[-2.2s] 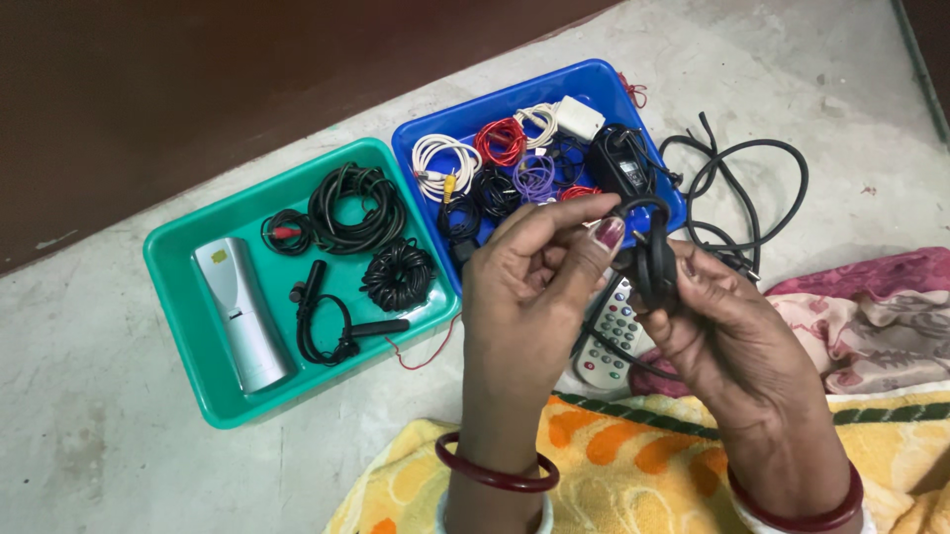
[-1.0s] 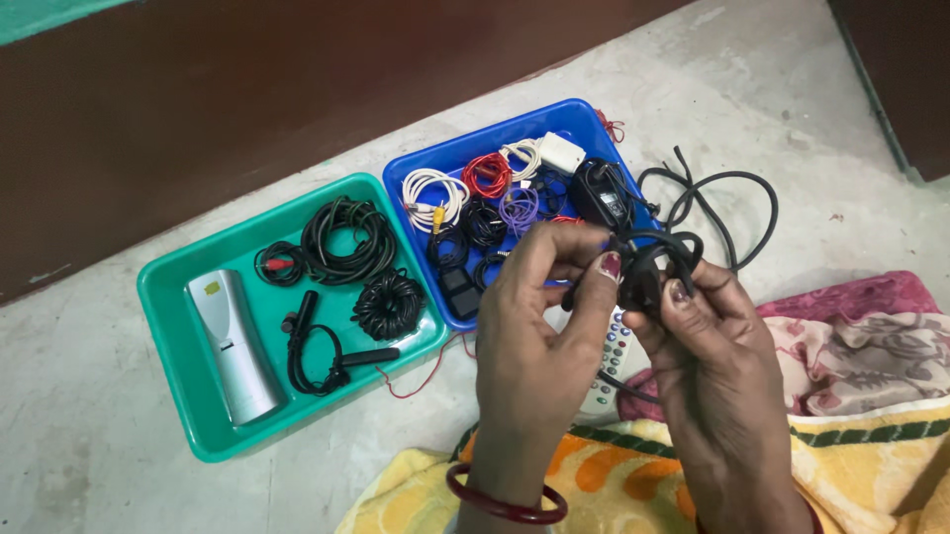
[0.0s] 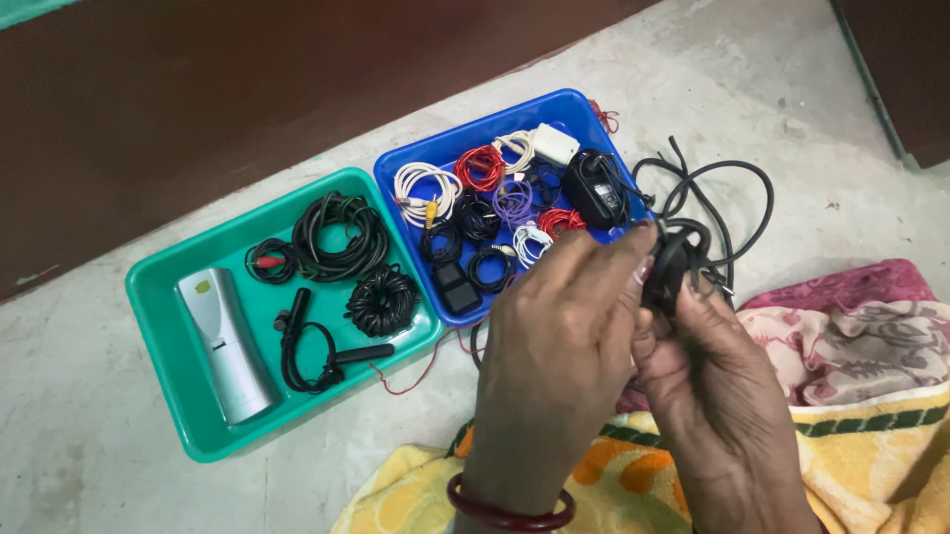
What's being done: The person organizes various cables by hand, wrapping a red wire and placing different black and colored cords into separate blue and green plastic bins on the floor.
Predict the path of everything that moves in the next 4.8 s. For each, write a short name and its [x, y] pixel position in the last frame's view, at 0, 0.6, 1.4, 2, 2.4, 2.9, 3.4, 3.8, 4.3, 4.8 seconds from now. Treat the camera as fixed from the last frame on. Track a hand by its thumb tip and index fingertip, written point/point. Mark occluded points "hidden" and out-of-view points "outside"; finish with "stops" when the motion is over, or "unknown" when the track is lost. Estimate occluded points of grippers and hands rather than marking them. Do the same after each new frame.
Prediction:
bundled black power cord: [674, 264] [646, 253] [638, 263] [609, 295] [612, 297] [598, 297] [613, 288] [613, 281] [558, 255] [565, 263]
left hand: [632, 282]/[645, 230] [629, 256]/[593, 227] [632, 269]/[604, 243] [609, 296]/[593, 268] [618, 305]/[601, 277] [596, 295]/[592, 266] [605, 306]/[593, 275] [611, 297]/[582, 272] [554, 296]/[534, 257] [555, 295]/[540, 254]
right hand: [685, 284]/[670, 262] [675, 275]/[669, 253] [651, 287]/[638, 269] [633, 286]/[632, 246] [641, 297]/[650, 258] [633, 281]/[633, 261] [634, 273]/[626, 264] [631, 262]/[624, 258] [595, 265]/[588, 228] [567, 277]/[563, 232]

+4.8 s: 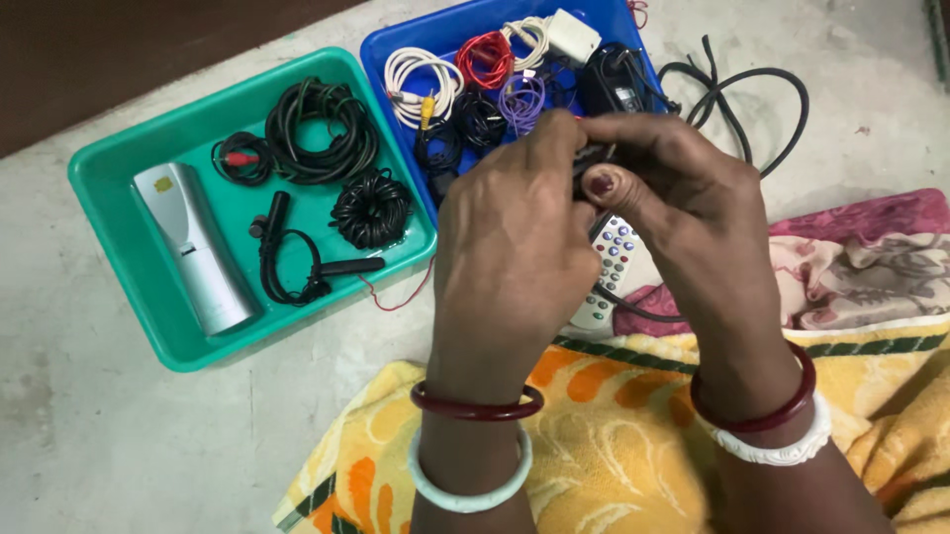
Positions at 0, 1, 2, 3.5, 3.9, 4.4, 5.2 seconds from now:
bundled black power cord: [594, 163] [493, 114] [509, 128] [564, 184] [573, 183] [504, 92] [529, 93]
grey remote control with buttons: [610, 267] [599, 269] [685, 267] [605, 254] stops
black neckband earphones: [295, 258] [295, 258] [295, 258] [295, 258] [295, 258] [286, 272] [285, 279]
left hand: [578, 202]/[566, 150] [533, 134]/[472, 98] [542, 153]/[485, 111] [581, 208]/[540, 158] [579, 214]/[556, 142] [511, 128]/[466, 94] [531, 136]/[487, 96]
right hand: [595, 180]/[595, 126] [582, 250]/[647, 204] [677, 255]/[688, 212] [646, 232]/[665, 252] [602, 223]/[614, 203] [306, 286]/[269, 288] [280, 288]/[259, 273]

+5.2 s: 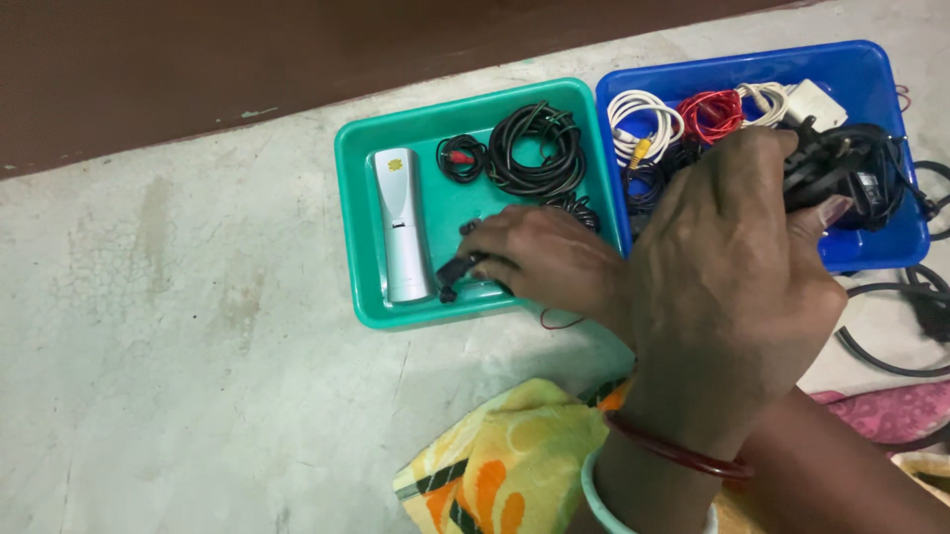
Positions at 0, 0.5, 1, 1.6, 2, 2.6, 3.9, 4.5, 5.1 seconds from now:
bundled black power cord: [834, 166] [841, 166] [838, 169] [838, 170] [853, 172] [633, 158] [582, 254] [489, 287] [483, 263]
black neckband earphones: [460, 267] [479, 247] [470, 240] [464, 243] [471, 236] [479, 226] stops
left hand: [815, 207]/[782, 160] [810, 216]/[786, 165] [815, 212]/[793, 187] [807, 222]/[787, 173] [831, 216]/[799, 170] [704, 160]/[627, 133] [591, 287]/[574, 244] [485, 282]/[465, 276] [516, 321]/[485, 274]
right hand: [476, 277]/[462, 259] [486, 221]/[486, 199] [502, 253]/[457, 243] [462, 290]/[453, 244] [473, 277]/[450, 249] [570, 269]/[545, 236] [613, 266]/[609, 236] [510, 286]/[500, 261] [504, 273]/[488, 246]

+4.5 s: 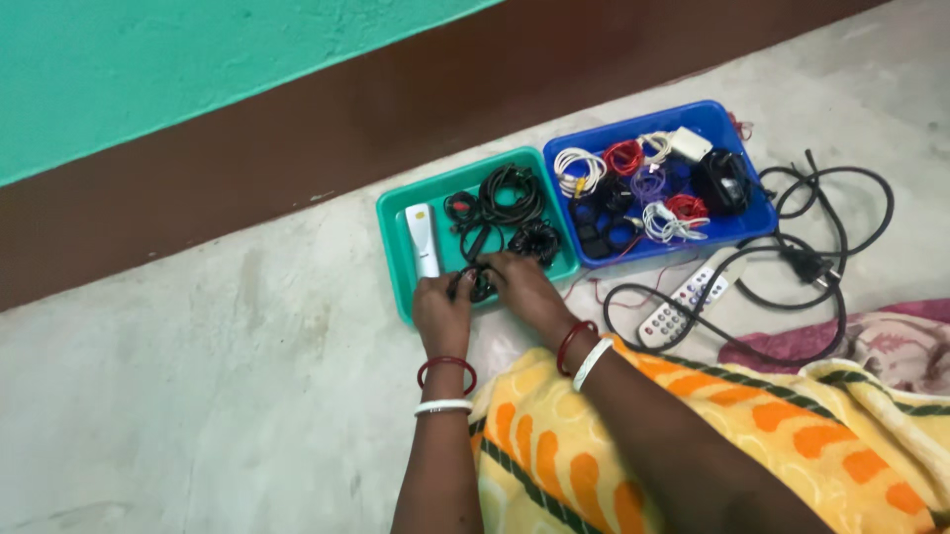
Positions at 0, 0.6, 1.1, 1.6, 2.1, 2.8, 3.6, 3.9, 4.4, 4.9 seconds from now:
bundled black power cord: [475, 283] [470, 271] [458, 276] [453, 282] [456, 277] [463, 276] [466, 278] [467, 287] stops
silver remote with yellow sticker: [423, 242] [423, 242] [423, 242] [423, 242] [423, 242] [423, 242] [423, 242] [423, 242] [399, 258] [407, 261]
left hand: [471, 276]/[456, 275] [499, 311]/[472, 277] [490, 317]/[464, 283] [481, 321]/[461, 283] [478, 321]/[462, 284] [480, 323]/[462, 285] stops
right hand: [490, 275]/[481, 257] [485, 270]/[472, 250] [475, 281]/[459, 254] [461, 282]/[438, 263] [460, 283]/[434, 261] [464, 284]/[447, 266] [472, 268]/[462, 254] [448, 214]/[442, 206] [402, 267]/[395, 251] [456, 207]/[441, 196]

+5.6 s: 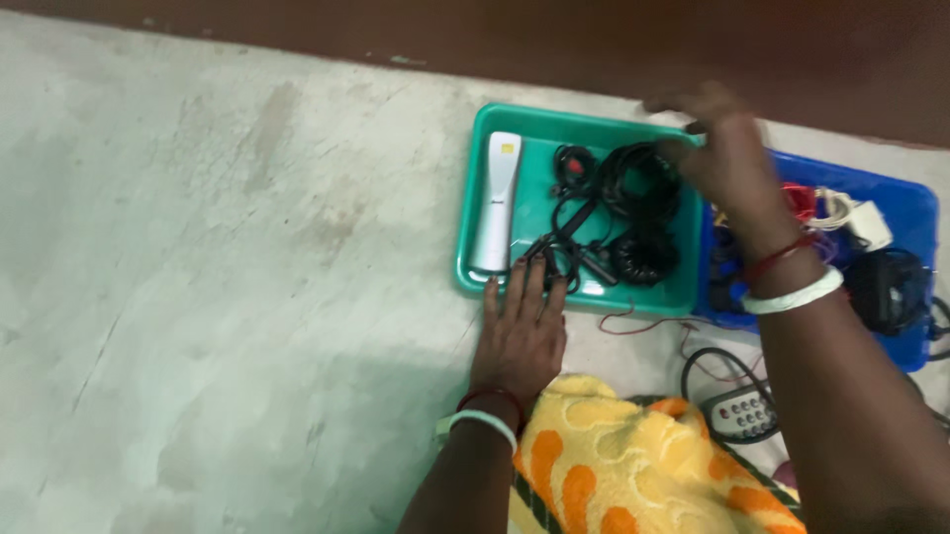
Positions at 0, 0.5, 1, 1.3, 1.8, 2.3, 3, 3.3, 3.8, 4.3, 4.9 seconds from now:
small black cable coil with red plug: [574, 166] [574, 166] [574, 166] [574, 166] [574, 166] [571, 163] [565, 159] [758, 132] [838, 294] [825, 292] [825, 292]
black power adapter with wrapped cord: [888, 289] [888, 289] [888, 289] [888, 289] [888, 289] [888, 289] [888, 289] [888, 289] [888, 289] [916, 278] [916, 278]
right hand: [662, 149]/[646, 111] [641, 213]/[640, 179] [674, 270]/[664, 246] [678, 268]/[650, 257] [665, 258]/[640, 240] [570, 168]/[559, 155] [580, 151]/[579, 123] [759, 149]/[781, 127] [848, 300]/[876, 294] [903, 275]/outside [885, 281]/outside

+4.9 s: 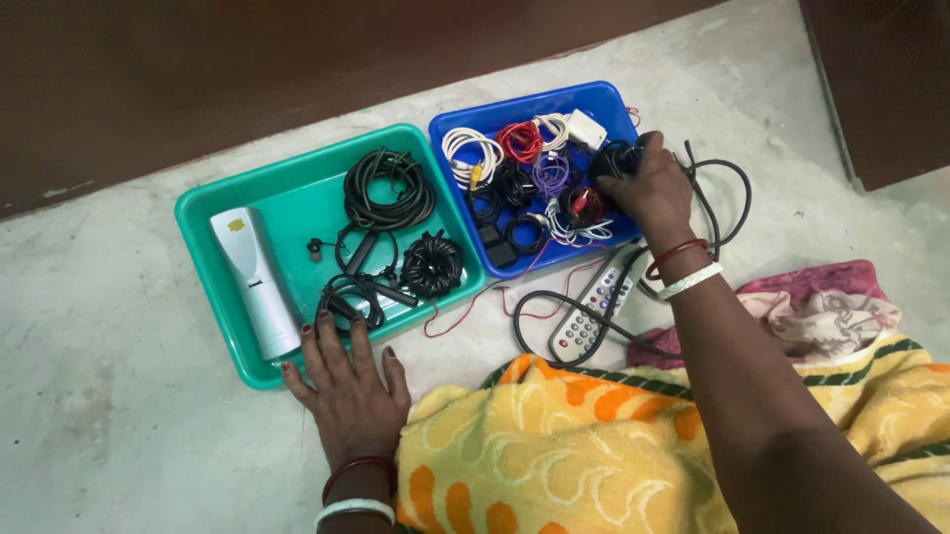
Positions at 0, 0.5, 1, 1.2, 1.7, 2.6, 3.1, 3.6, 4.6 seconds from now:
black power adapter with wrapped cord: [619, 169] [608, 176] [651, 131] [596, 125] [345, 204] [280, 208] [288, 215] stops
left hand: [385, 358]/[354, 323] [385, 358]/[351, 326] [381, 353]/[351, 320] [373, 358]/[343, 321] [362, 372]/[332, 334] [363, 378]/[336, 339] [367, 367]/[337, 333] [364, 318]/[338, 280] [594, 277]/[565, 229]
right hand: [599, 184]/[644, 147] [596, 190]/[613, 150] [624, 153]/[657, 121] [572, 157]/[601, 107] [311, 210]/[340, 156] [264, 234]/[282, 189] [260, 258]/[282, 179] [609, 198]/[615, 174] [613, 179]/[611, 174]

